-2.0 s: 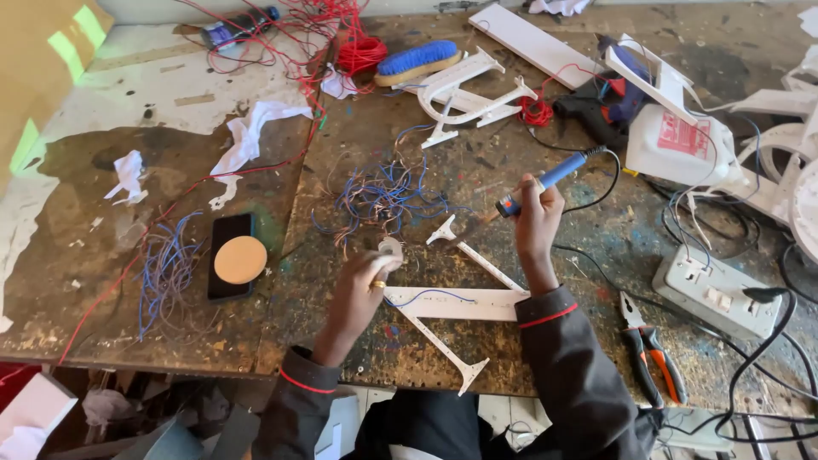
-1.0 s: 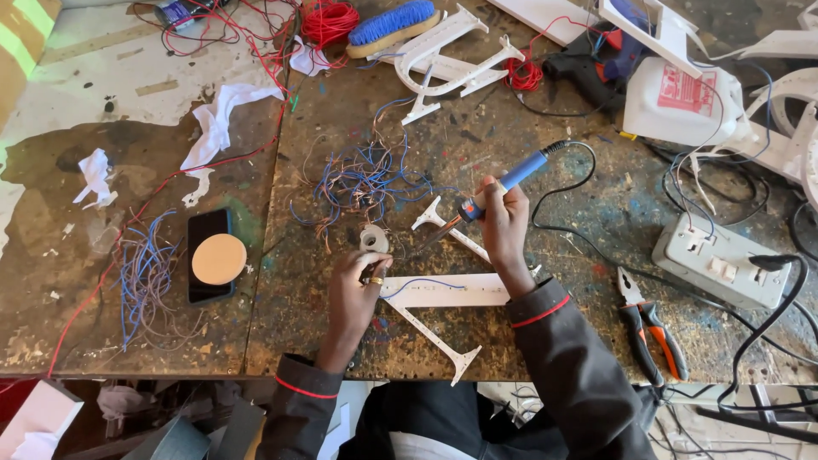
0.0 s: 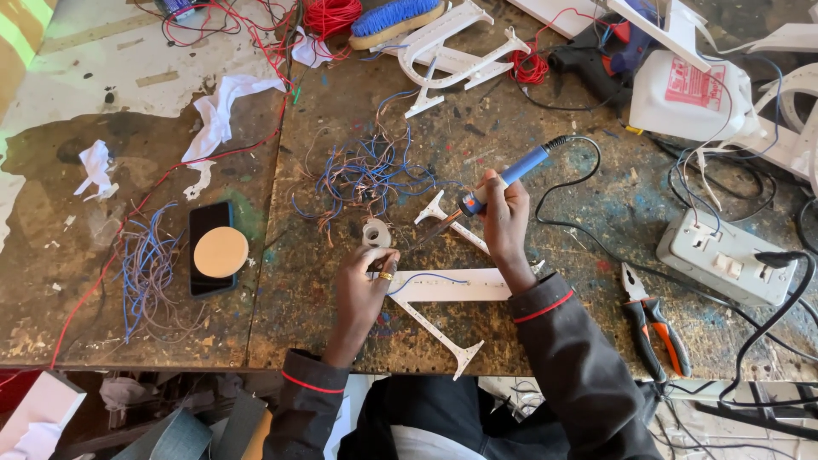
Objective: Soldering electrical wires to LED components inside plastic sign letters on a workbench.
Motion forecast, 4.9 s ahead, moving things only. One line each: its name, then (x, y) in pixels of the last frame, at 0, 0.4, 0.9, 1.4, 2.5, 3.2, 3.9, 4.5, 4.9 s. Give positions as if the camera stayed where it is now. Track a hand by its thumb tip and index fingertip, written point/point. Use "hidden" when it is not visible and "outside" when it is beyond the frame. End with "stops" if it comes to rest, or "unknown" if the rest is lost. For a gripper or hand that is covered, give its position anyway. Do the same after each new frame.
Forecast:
blue soldering iron: (492, 188) (492, 188) (489, 188) (489, 189) (596, 217) (581, 215) (559, 223) stops
left hand: (394, 256)/(394, 252) (394, 255)/(392, 252) (396, 256)/(393, 252) (394, 255)/(391, 251) (346, 266)/(347, 259) (463, 288)/(456, 284) stops
right hand: (493, 171)/(479, 191) (492, 171)/(478, 190) (490, 171)/(476, 191) (490, 171)/(476, 191) (603, 200)/(584, 211) (583, 197)/(566, 217) (560, 202)/(546, 225) stops

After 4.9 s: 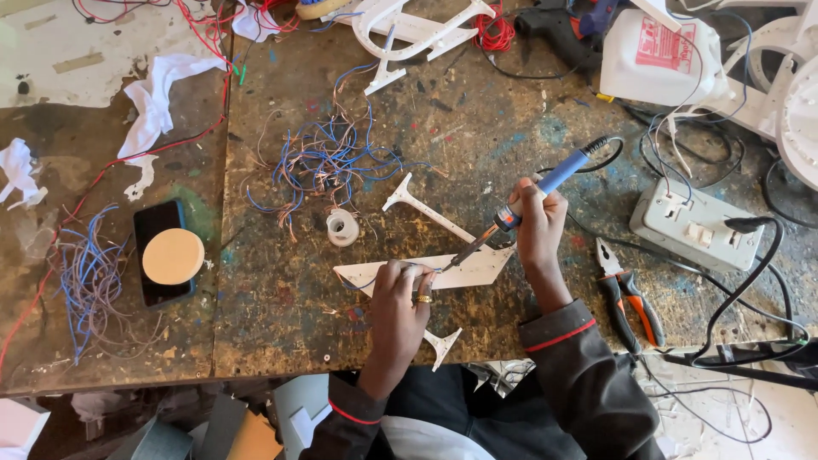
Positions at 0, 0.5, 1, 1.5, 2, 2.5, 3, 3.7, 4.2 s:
blue soldering iron: (527, 202) (528, 201) (530, 202) (531, 202) (532, 201) (534, 201) (533, 202) (528, 209) (549, 206)
right hand: (523, 180)/(511, 205) (524, 179)/(510, 205) (528, 179)/(515, 205) (531, 179)/(517, 204) (531, 177)/(519, 204) (532, 177)/(518, 203) (532, 178)/(518, 204) (526, 185)/(513, 210) (554, 181)/(538, 206)

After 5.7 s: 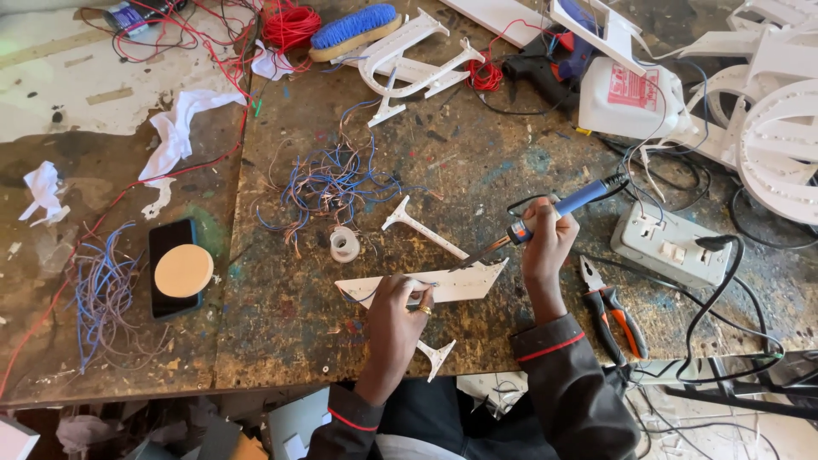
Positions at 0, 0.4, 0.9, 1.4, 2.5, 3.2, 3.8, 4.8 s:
blue soldering iron: (538, 221) (552, 219) (592, 216) (587, 215) (581, 214) (567, 210) (566, 215) (591, 212)
white plastic letter N: (423, 285) (428, 288) (429, 284) (404, 76) (384, 62) stops
white plastic letter E: (610, 33) (610, 33) (610, 33) (610, 33) outside (555, 19) (566, 101) (627, 74)
left hand: (428, 289)/(423, 290) (436, 302)/(421, 278) (423, 303)/(421, 264) (373, 94)/(371, 58) outside outside (478, 80)/(475, 69) (470, 42)/(503, 12)
right hand: (541, 199)/(527, 222) (555, 202)/(541, 220) (606, 199)/(583, 210) (603, 194)/(583, 208) (580, 201)/(571, 211) (567, 195)/(558, 207) (567, 199)/(557, 209) (599, 198)/(611, 157)

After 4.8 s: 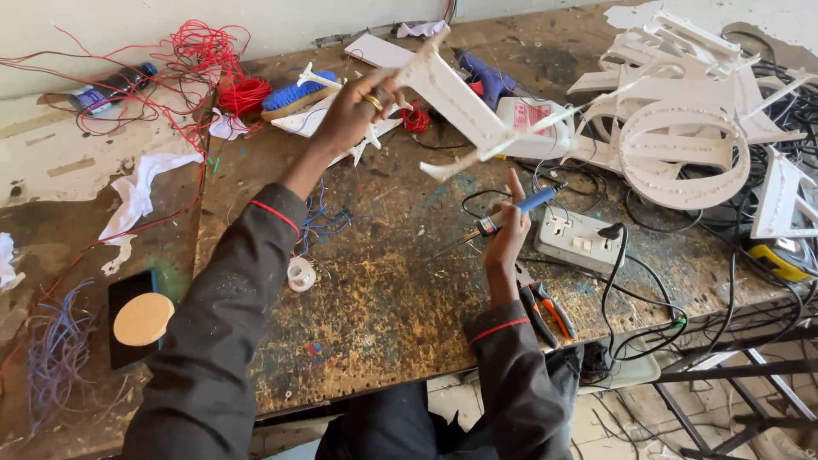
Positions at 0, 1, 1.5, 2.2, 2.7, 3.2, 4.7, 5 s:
blue soldering iron: (504, 217) (480, 220) (503, 217) (505, 215) (506, 219) (525, 217) (489, 204) (450, 192)
white plastic letter E: (458, 102) (480, 93) (425, 125) (347, 228) (403, 300) (341, 229) (386, 266) (386, 266)
small solder wire spool: (300, 273) (300, 273) (300, 273) (300, 273) (300, 273) hidden (298, 268) (327, 278)
left hand: (384, 95)/(405, 72) (422, 109)/(431, 99) (374, 98)/(376, 104) (283, 196)/(292, 195) (359, 250)/(372, 251) (299, 267)/(305, 258) (323, 290)/(325, 276) (339, 253)/(344, 256)
right hand: (506, 205)/(511, 172) (476, 208)/(465, 189) (506, 202)/(505, 204) (511, 201)/(500, 204) (514, 205)/(502, 211) (534, 203)/(523, 206) (500, 181)/(488, 193) (447, 171)/(443, 190)

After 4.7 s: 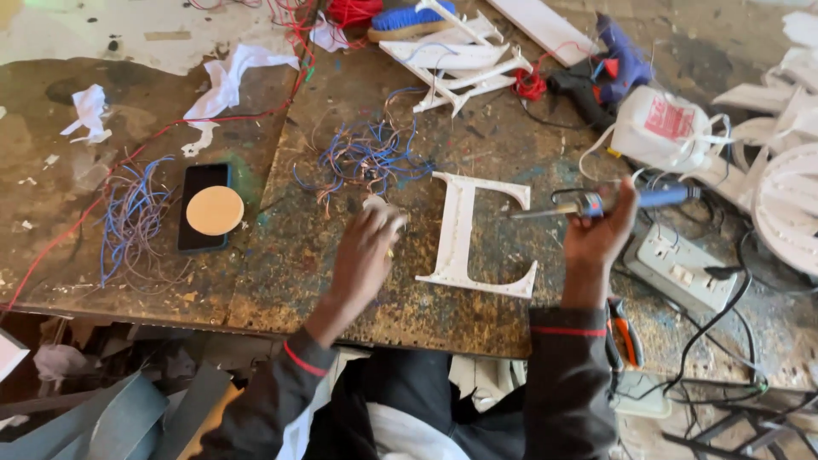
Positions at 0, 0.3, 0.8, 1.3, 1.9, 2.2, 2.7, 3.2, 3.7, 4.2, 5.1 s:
blue soldering iron: (607, 202) (557, 174) (562, 178) (562, 178) (540, 182) stops
small solder wire spool: (376, 207) (398, 222) hidden hidden hidden hidden hidden hidden hidden hidden hidden
left hand: (396, 237)/(403, 224) (419, 204)/(423, 209) (438, 204)/(436, 206) (444, 202)/(447, 194) (447, 229)/(444, 224) (447, 228)/(443, 225) (447, 228)/(442, 225) (446, 226)/(443, 225) (446, 228)/(442, 224) (438, 224)/(444, 214) (443, 230)/(440, 227)
right hand: (632, 180)/(609, 189) (562, 150)/(549, 170) (568, 155)/(557, 172) (567, 156)/(556, 174) (541, 161)/(534, 180) (537, 163)/(530, 181) stops

